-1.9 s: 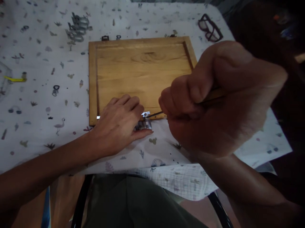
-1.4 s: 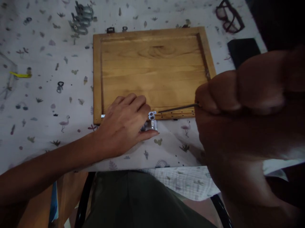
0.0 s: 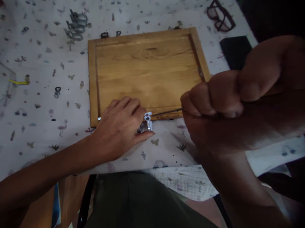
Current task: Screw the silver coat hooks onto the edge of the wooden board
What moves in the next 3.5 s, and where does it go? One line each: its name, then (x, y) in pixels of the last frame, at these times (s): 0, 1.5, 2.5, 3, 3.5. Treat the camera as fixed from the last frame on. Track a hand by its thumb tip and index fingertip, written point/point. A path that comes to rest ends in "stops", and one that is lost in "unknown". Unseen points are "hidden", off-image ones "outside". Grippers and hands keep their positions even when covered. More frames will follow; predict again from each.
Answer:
yellow-handled screwdriver: (198, 107) (169, 117) hidden (171, 114) hidden

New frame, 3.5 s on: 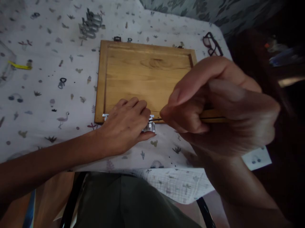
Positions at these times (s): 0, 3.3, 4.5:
yellow-handled screwdriver: hidden (189, 120) (200, 118)

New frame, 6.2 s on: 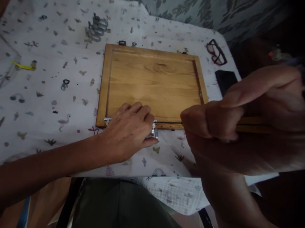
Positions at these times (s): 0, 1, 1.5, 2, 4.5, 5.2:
yellow-handled screwdriver: (210, 124) (200, 121) (203, 126) (207, 129) (223, 131) (229, 136)

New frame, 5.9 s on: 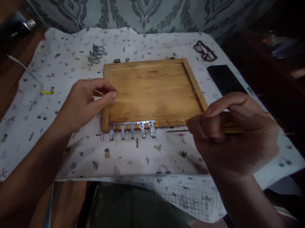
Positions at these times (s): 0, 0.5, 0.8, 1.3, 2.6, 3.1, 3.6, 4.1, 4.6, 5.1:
yellow-handled screwdriver: (205, 130) (196, 132) (201, 131) (187, 113) (171, 117) (171, 118) (191, 111) (196, 113) (200, 115) (203, 117)
left hand: (118, 94)/(117, 97) (121, 104)/(119, 100) (146, 136)/(137, 116) (132, 114)/(132, 113) (136, 119)/(134, 117) (135, 120)/(133, 117) (131, 113)/(131, 113) (164, 148)/(150, 120) (163, 150)/(148, 122) (163, 149)/(149, 124)
right hand: (216, 107)/(212, 116) (198, 111)/(195, 117) (210, 107)/(207, 117) (196, 82)/(196, 92) (176, 90)/(172, 105) (178, 92)/(171, 105) (218, 81)/(214, 91) (219, 90)/(218, 97) (218, 90)/(217, 98) unknown

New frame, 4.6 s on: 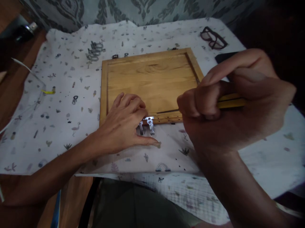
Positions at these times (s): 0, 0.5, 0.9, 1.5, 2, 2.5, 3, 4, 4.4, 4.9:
yellow-handled screwdriver: (196, 106) (197, 108) (182, 110) (177, 111) (163, 104) (175, 110) (163, 109) (169, 106) (198, 105) (193, 111)
left hand: (161, 147)/(146, 118) (161, 146)/(147, 120) (159, 143)/(146, 119) (158, 142)/(146, 122) (155, 139)/(146, 119) (153, 138)/(144, 120) (152, 137)/(147, 120) (152, 139)/(144, 123) (151, 139)/(146, 120) (151, 136)/(144, 121)

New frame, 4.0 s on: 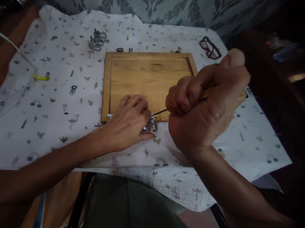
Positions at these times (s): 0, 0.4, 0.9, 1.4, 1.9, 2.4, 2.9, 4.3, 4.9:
yellow-handled screwdriver: (186, 103) (215, 103) (205, 109) (202, 107) (201, 107) (194, 125) (187, 136) (230, 88) (232, 94)
silver coat hook: (94, 47) (94, 47) (94, 47) (94, 47) (94, 47) (94, 47) (94, 47) (94, 47) outside
left hand: (153, 135)/(146, 119) (152, 135)/(148, 117) (153, 132)/(147, 117) (146, 130)/(137, 113) (145, 133)/(139, 115) (132, 99)/(130, 99) (113, 74)/(111, 78) (97, 47)/(93, 40) (92, 54)/(88, 47)

